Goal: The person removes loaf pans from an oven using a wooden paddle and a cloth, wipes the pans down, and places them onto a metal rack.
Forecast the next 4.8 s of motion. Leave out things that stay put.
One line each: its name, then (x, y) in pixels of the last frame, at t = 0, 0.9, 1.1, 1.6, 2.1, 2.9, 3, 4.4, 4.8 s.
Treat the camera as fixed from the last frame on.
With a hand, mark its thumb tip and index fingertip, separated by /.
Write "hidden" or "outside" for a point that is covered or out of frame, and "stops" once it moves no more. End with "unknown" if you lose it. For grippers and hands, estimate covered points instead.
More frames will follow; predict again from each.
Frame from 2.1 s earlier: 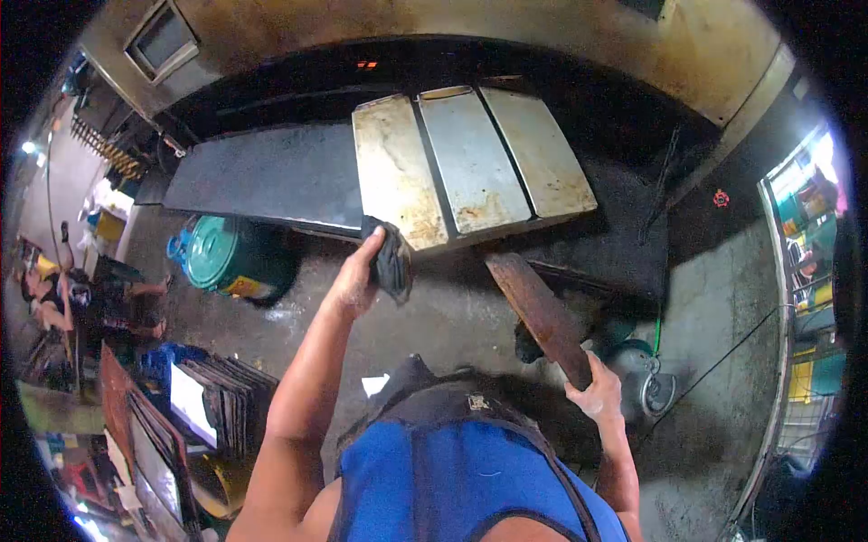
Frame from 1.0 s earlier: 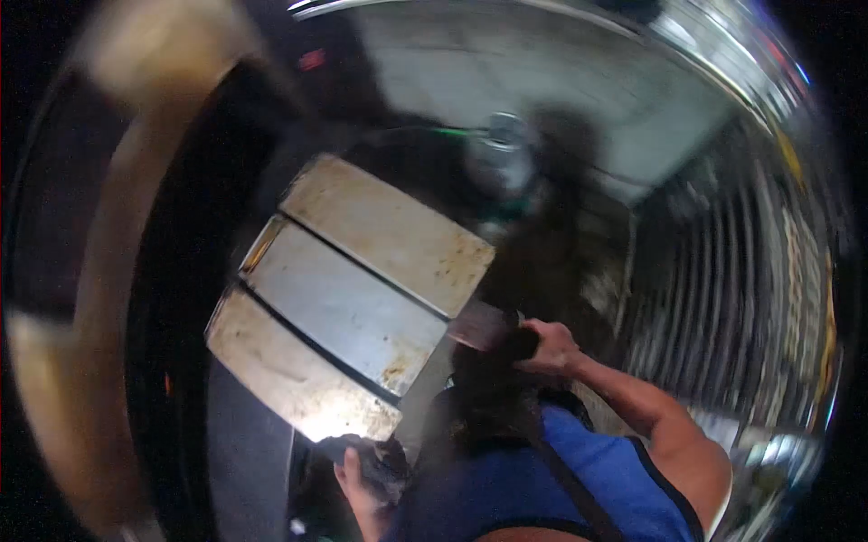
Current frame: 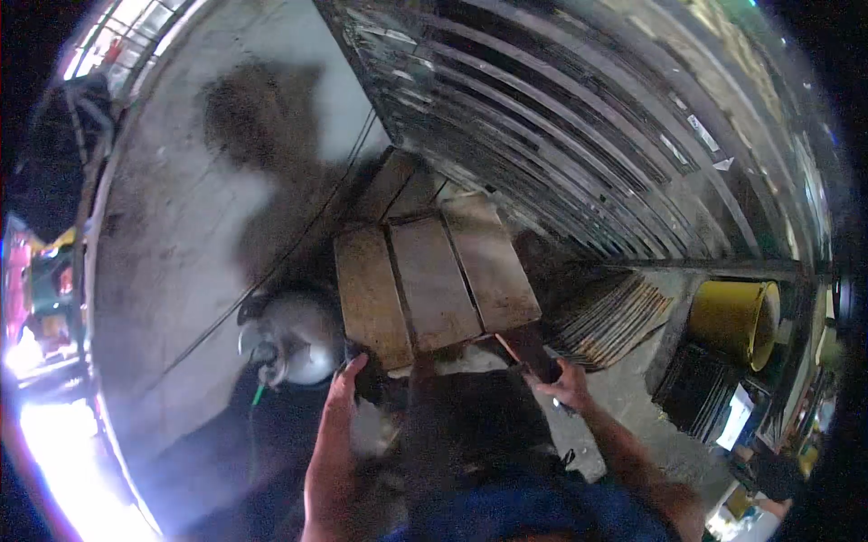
three-loaf metal pan set with a silver middle lid: (433, 282) (404, 191) (404, 191) (404, 191) (404, 191) hidden hidden hidden hidden
wooden paddle: (521, 350) (408, 270) (398, 282) (456, 180) (466, 164) (267, 287) (298, 510) (612, 432) (597, 327)
dark cloth pad: (369, 377) hidden hidden (355, 378) (414, 430) (363, 485) (396, 468) (578, 412) (580, 325)
left hand: (358, 354)/(366, 353) (335, 287)/(341, 288) (323, 339)/(333, 340) (310, 384)/(319, 377) (402, 431)/(403, 428) (348, 516)/(348, 467) (386, 481)/(379, 452) (600, 438)/(575, 428) (609, 339)/(584, 343)
right hand: (534, 389)/(549, 367) (423, 314)/(439, 310) (410, 294)/(421, 284) (452, 191)/(468, 207) (473, 172)/(481, 183) (422, 315)/(390, 284) (403, 427)/(334, 425) unknown

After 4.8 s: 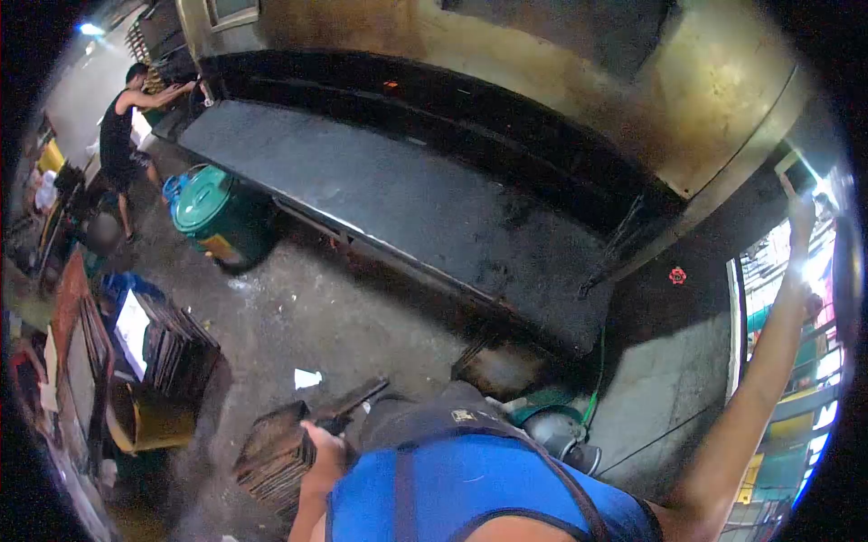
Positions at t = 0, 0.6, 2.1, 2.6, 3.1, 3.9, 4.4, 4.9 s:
wooden paddle: (315, 427) (307, 436) (317, 439) (311, 383) (370, 306) (555, 250) (577, 245) (578, 246)
dark cloth pad: (330, 427) (329, 433) (333, 444) (330, 403) (391, 351) (364, 350) (366, 355) (368, 358)
left hand: (301, 417)/(322, 412) (298, 427)/(318, 420) (301, 433)/(324, 427) (302, 384)/(324, 380) (369, 314)/(394, 317) (308, 337)/(351, 327) (316, 342)/(356, 331) (318, 344)/(355, 333)
right hand: (792, 191)/(806, 184) (791, 183)/(802, 183) (796, 226)/(795, 219) (655, 262)/(660, 245) (455, 396)/(456, 345) (578, 344)/(591, 313) (601, 320)/(611, 290) (600, 334)/(612, 300)

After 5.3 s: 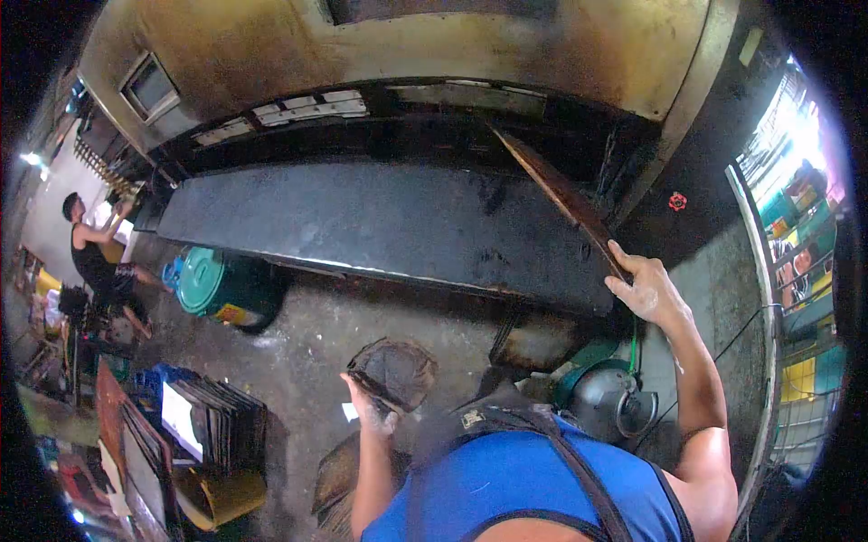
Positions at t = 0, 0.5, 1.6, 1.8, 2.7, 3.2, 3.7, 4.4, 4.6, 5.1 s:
wooden paddle: (559, 192) (562, 192) (415, 340) (367, 385) (370, 475) (370, 463) (374, 459) (376, 462) (375, 464) (367, 379)
dark cloth pad: (393, 374) (397, 372) (429, 377) (384, 407) (396, 477) (396, 468) (398, 464) (398, 468) (397, 466) (382, 404)
left hand: (340, 373)/(380, 351) (343, 371)/(383, 347) (391, 352)/(423, 347) (349, 390)/(369, 385) (361, 475)/(373, 463) (357, 463)/(372, 455) (362, 460)/(376, 455) (364, 463)/(379, 458) (363, 462)/(378, 458) (346, 386)/(367, 381)
right hand: (613, 284)/(615, 241) (618, 289)/(621, 243) (588, 293)/(583, 254) (770, 90)/(774, 90) (746, 67)/(754, 71) (738, 84)/(746, 86) (745, 123)/(743, 122) (746, 108)/(743, 104) (748, 106)/(744, 103) (532, 337)/(524, 287)

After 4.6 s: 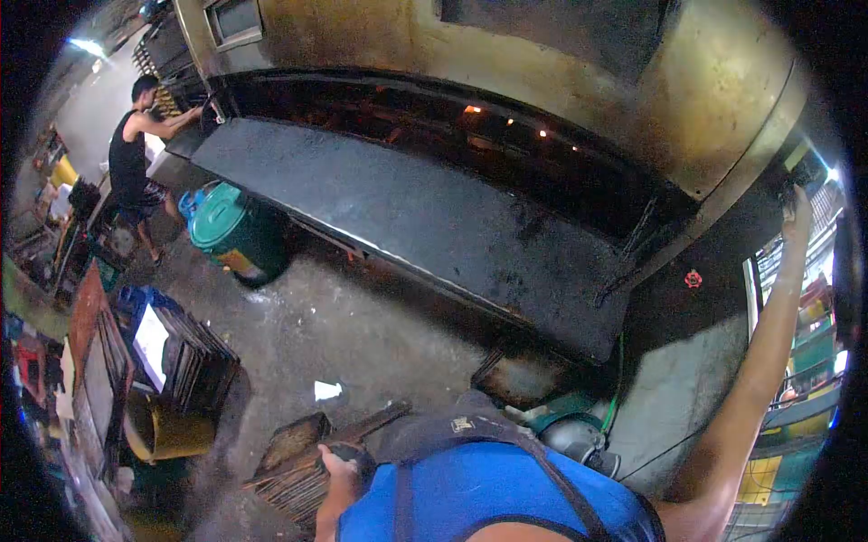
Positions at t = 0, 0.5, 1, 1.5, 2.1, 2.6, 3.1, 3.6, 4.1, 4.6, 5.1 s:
wooden paddle: (331, 449) (353, 352) (482, 224) (495, 197) (512, 181) (488, 188) (484, 185) (491, 174) (498, 193) (498, 173) (498, 194)
dark cloth pad: (353, 458) (360, 383) (339, 301) (293, 295) (313, 305) (342, 221) (355, 142) (355, 163) (373, 157) (396, 130) (413, 114)
left hand: (318, 443)/(336, 443) (328, 351)/(352, 355) (286, 280)/(336, 279) (300, 302)/(314, 284) (293, 288)/(322, 281) (324, 194)/(352, 195) (348, 114)/(376, 125) (347, 129)/(376, 139) (358, 125)/(389, 139) (391, 98)/(421, 109) (412, 83)/(430, 100)
right hand: (796, 183)/(793, 181) (552, 346)/(556, 290) (513, 332)/(530, 292) (498, 252)/(518, 233) (519, 219)/(537, 216) (472, 233)/(501, 224) (465, 237)/(491, 227) (474, 202)/(494, 194) (479, 243)/(500, 231) (482, 199)/(498, 193) (481, 254)/(500, 241)

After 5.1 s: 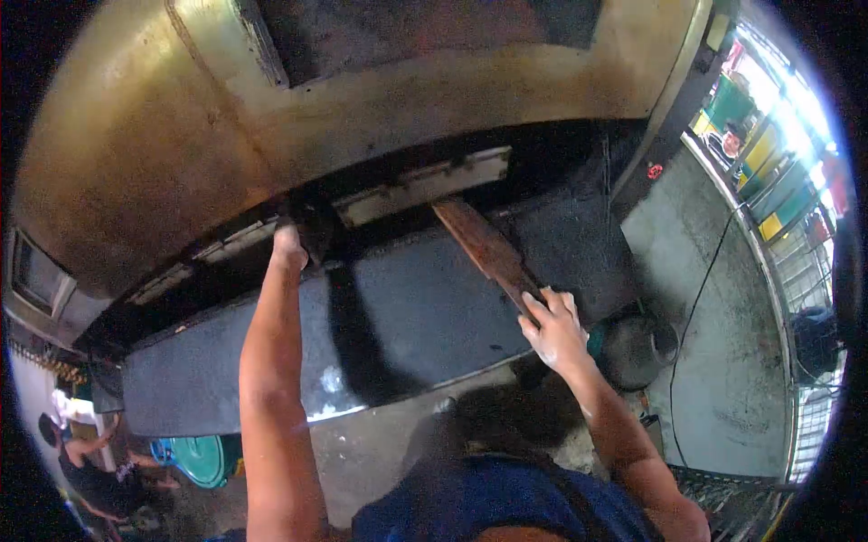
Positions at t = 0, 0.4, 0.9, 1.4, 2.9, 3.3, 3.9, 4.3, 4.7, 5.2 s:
three-loaf metal pan set with stained lids: (423, 188) (442, 187) (497, 206) (511, 245) (538, 280) (538, 280) (538, 280) (538, 280) (538, 280) (546, 317)
wooden paddle: (486, 252) (483, 236) (528, 277) (559, 321) (607, 370) (629, 378) (596, 359) (603, 361) (593, 363) (604, 385)
dark cloth pad: (312, 228) (343, 212) (384, 242) (435, 346) (567, 302) (589, 337) (552, 214) (561, 229) (403, 403) (501, 444)
stained metal loaf pan lid: hidden hidden (481, 186) (507, 229) (534, 256) (589, 345) (505, 261) (505, 261) (505, 261) (525, 301)
left hand: (286, 194)/(314, 195) (355, 195)/(340, 199) (398, 235)/(380, 228) (454, 340)/(415, 331) (567, 318)/(548, 301) (591, 372)/(586, 337) (562, 236)/(545, 220) (566, 252)/(549, 237) (381, 394)/(386, 388) (493, 431)/(494, 417)
right hand: (524, 320)/(526, 294) (501, 296)/(505, 274) (543, 346)/(546, 324) (586, 390)/(587, 372) (623, 404)/(625, 389) (626, 406)/(627, 393) (621, 404)/(622, 386) (621, 406)/(623, 389) (618, 405)/(625, 369) (633, 430)/(639, 402)

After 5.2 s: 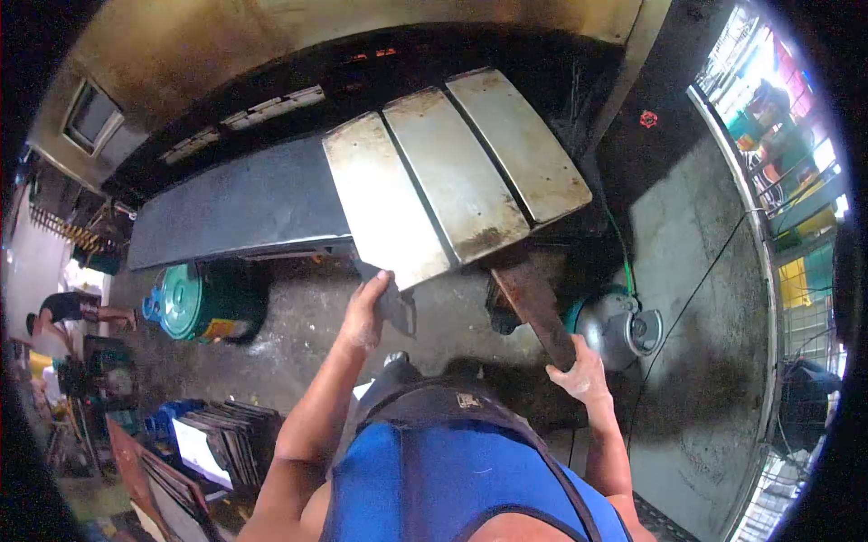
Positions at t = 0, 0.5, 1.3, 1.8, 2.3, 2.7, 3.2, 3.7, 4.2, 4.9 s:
three-loaf metal pan set with stained lids: (454, 176) (440, 184) (426, 212) (525, 342) (561, 463) (576, 462) (591, 466) (591, 466) (591, 466) hidden
wooden paddle: (530, 299) (487, 318) (455, 341) (468, 450) (457, 485) (500, 450) (547, 425) (498, 477) (545, 503) (355, 226)
dark cloth pad: (389, 298) (358, 292) (327, 323) (349, 307) (565, 392) (617, 409) (632, 415) (598, 359) (465, 335) (307, 296)
stained metal loaf pan lid: (454, 173) (451, 182) (433, 211) (524, 336) (561, 461) (576, 462) (591, 467) (591, 467) (591, 467) hidden
left hand: (379, 272)/(395, 273) (346, 276)/(370, 279) (326, 317)/(330, 291) (361, 290)/(366, 292) (581, 397)/(574, 399) (624, 415)/(617, 413) (627, 422)/(628, 416) (611, 350)/(606, 359) (488, 329)/(484, 322) (281, 273)/(311, 272)
right hand: (550, 367)/(568, 339) (476, 385)/(504, 369) (434, 381)/(464, 367) (440, 459)/(471, 467) (434, 480)/(444, 492) (494, 443)/(485, 452) (518, 417)/(508, 432) (492, 461)/(487, 468) (534, 505)/(526, 508) (391, 344)/(403, 303)

